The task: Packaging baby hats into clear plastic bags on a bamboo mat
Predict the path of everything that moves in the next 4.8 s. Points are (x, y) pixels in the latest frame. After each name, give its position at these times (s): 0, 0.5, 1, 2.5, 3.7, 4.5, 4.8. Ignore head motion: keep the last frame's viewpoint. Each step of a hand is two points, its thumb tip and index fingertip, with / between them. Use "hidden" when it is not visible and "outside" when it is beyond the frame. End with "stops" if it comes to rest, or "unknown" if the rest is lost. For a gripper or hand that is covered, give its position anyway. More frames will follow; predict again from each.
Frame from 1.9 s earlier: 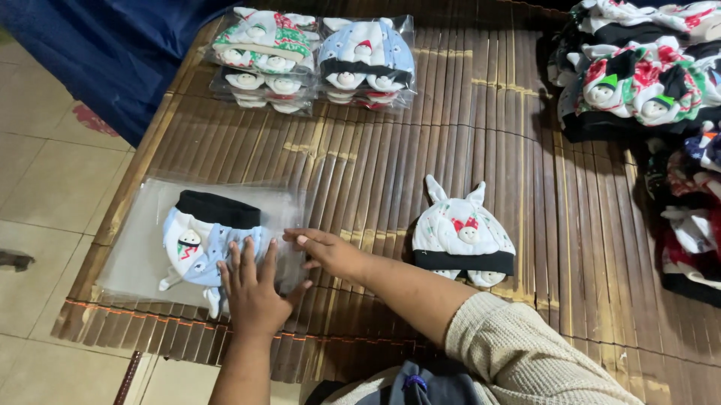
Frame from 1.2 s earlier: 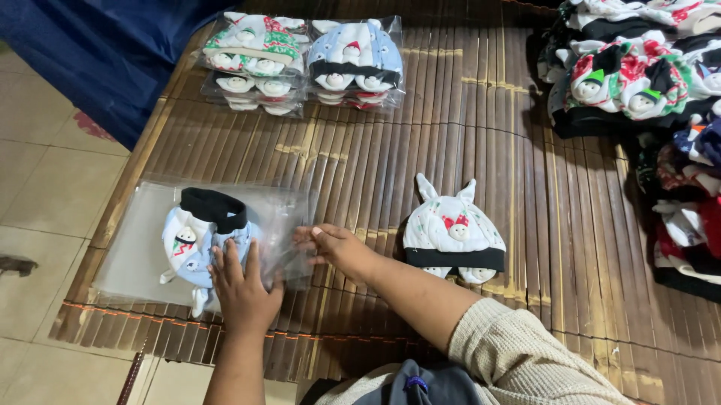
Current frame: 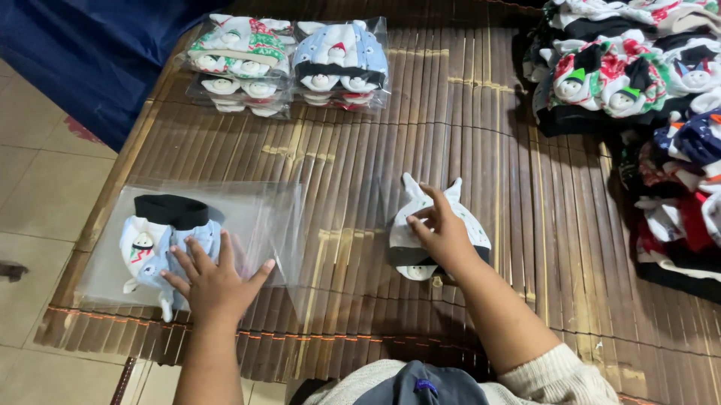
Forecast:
white baby hat set with red bow: (434, 228) (434, 228) (439, 234) (495, 234) (479, 225) (502, 223) (511, 219)
clear plastic bag: (377, 214) (348, 252) (350, 242) (387, 231) (387, 231) (388, 218) (392, 216)
left hand: (269, 265)/(223, 233) (361, 272)/(343, 241) (377, 268)/(355, 240) (473, 266)/(483, 259) (454, 267)/(454, 248) (397, 266)/(409, 234) (406, 268)/(413, 253)
right hand: (410, 222)/(421, 188) (465, 225)/(485, 233) (461, 245)/(477, 236) (498, 251)/(534, 202) (476, 271)/(487, 232) (499, 255)/(519, 226) (510, 248)/(531, 223)

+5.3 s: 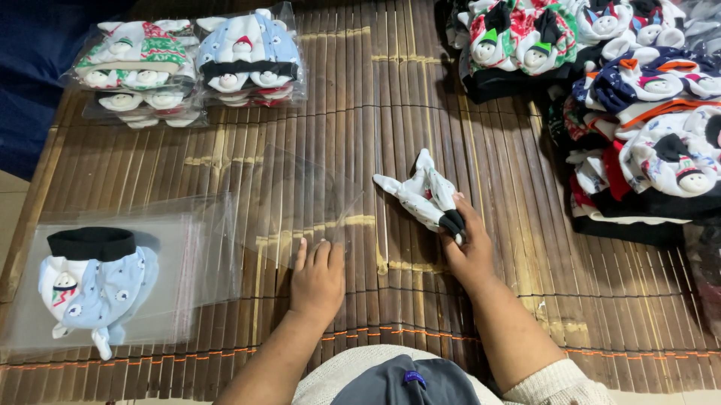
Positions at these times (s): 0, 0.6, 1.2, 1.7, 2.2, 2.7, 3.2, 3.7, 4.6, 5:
white baby hat set with red bow: (428, 198) (428, 198) (428, 224) (389, 253) (391, 238) (384, 245) (382, 244) (384, 235) (375, 226) (377, 217)
clear plastic bag: (310, 211) (310, 210) (312, 210) (311, 215) (313, 216) (309, 220) (316, 222) (347, 219) (358, 221) (364, 223)
left hand: (340, 261)/(338, 244) (330, 265)/(346, 240) (341, 254)/(336, 237) (346, 259)/(338, 240) (350, 265)/(359, 246) (354, 260)/(353, 233) (364, 260)/(367, 224) (392, 282)/(405, 246) (406, 289)/(415, 246) (412, 295)/(423, 255)
right hand: (439, 226)/(453, 200) (439, 227)/(452, 200) (452, 257)/(452, 216) (424, 279)/(410, 248) (418, 263)/(418, 232) (401, 272)/(401, 241) (401, 270)/(399, 239) (400, 270)/(408, 236) (412, 271)/(417, 237) (421, 254)/(415, 225)

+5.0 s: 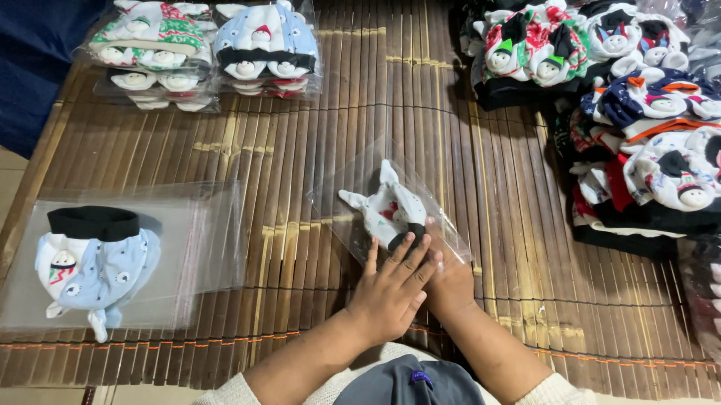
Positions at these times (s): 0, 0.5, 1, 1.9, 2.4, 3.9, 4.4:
white baby hat set with red bow: (391, 214) (383, 207) (385, 203) (387, 209) (380, 203) stops
clear plastic bag: (386, 217) (382, 216) (384, 217) (388, 222) (384, 220) (397, 231) (393, 229)
left hand: (422, 293)/(437, 254) (425, 300)/(444, 261) (424, 301)/(443, 266) (422, 297)/(441, 262) (424, 302)/(447, 271) (358, 260)/(327, 223) (348, 250)/(326, 214)
right hand: (434, 253)/(428, 224) (413, 253)/(422, 220) (402, 250)/(423, 215) (397, 272)/(394, 236) (379, 246)/(376, 218) (499, 224)/(492, 221) (457, 235)/(457, 237)

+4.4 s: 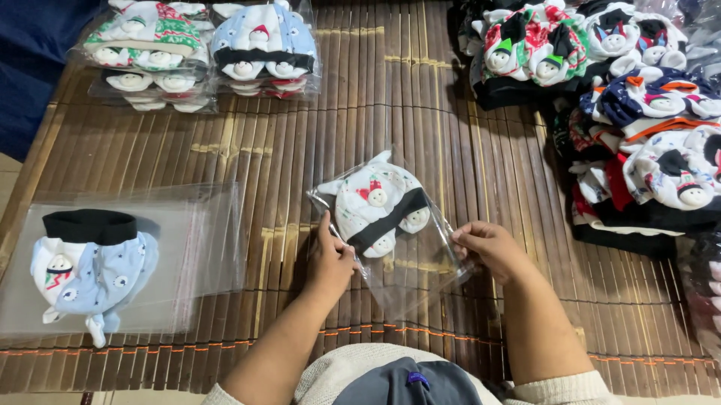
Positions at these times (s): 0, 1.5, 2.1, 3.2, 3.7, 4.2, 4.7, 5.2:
clear plastic bag: (391, 230) (389, 242) (387, 244) stops
left hand: (346, 251)/(324, 216) (328, 227)/(322, 202) (331, 227)/(329, 200) (387, 224)/(378, 187) (383, 227)/(376, 185) (383, 224)/(371, 181) (378, 219)/(373, 181) (372, 268)/(373, 215)
right hand: (454, 235)/(454, 237) (437, 226)/(437, 231) (435, 226)/(439, 227) (373, 228)/(385, 187) (378, 227)/(386, 187) (379, 228)/(383, 186) (384, 239)/(387, 192) (402, 270)/(392, 221)

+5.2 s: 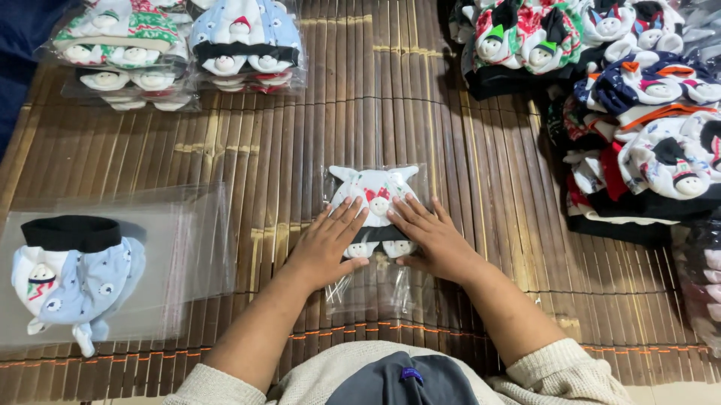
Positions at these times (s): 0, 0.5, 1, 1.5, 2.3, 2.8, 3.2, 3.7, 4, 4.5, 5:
white baby hat set with red bow: (376, 209) (376, 209) (376, 209) (376, 209) (376, 209) (376, 209) (380, 207) (380, 207) (380, 207) (382, 204) (388, 200)
clear plastic bag: (377, 239) (377, 239) (377, 239) (377, 239) (377, 239) (382, 236) (383, 235) (383, 233) (383, 233) (383, 221) (389, 206)
left hand: (369, 262)/(368, 209) (369, 258)/(368, 209) (377, 202)/(370, 165) (374, 208)/(360, 170) (338, 215)/(320, 186) (331, 256)/(326, 258) (330, 262)/(331, 261) (330, 262)/(329, 258) (331, 257)/(333, 256) (324, 243)/(329, 242) (329, 243)/(334, 242)
right hand: (399, 264)/(388, 214) (396, 254)/(389, 213) (383, 199)/(386, 167) (379, 205)/(386, 170) (429, 202)/(446, 174) (438, 247)/(438, 245) (437, 250)/(438, 248) (440, 254)/(440, 249) (443, 249)/(442, 246) (450, 237)/(447, 235) (455, 245)/(456, 243)

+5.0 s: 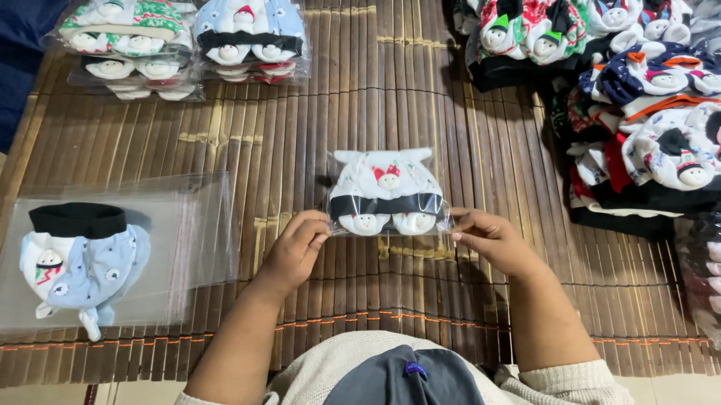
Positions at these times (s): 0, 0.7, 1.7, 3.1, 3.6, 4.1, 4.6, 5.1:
white baby hat set with red bow: (385, 191) (385, 194) (387, 207) (377, 207) stops
left hand: (326, 235)/(331, 235) (336, 242)/(335, 235) (337, 205)/(330, 211) (375, 202)/(370, 161) stops
right hand: (453, 238)/(454, 236) (443, 233)/(445, 234) (440, 209)/(444, 214) (380, 197)/(381, 166) (381, 197)/(382, 167) (379, 194)/(378, 166) (378, 196)/(377, 170) (385, 186)/(381, 165)

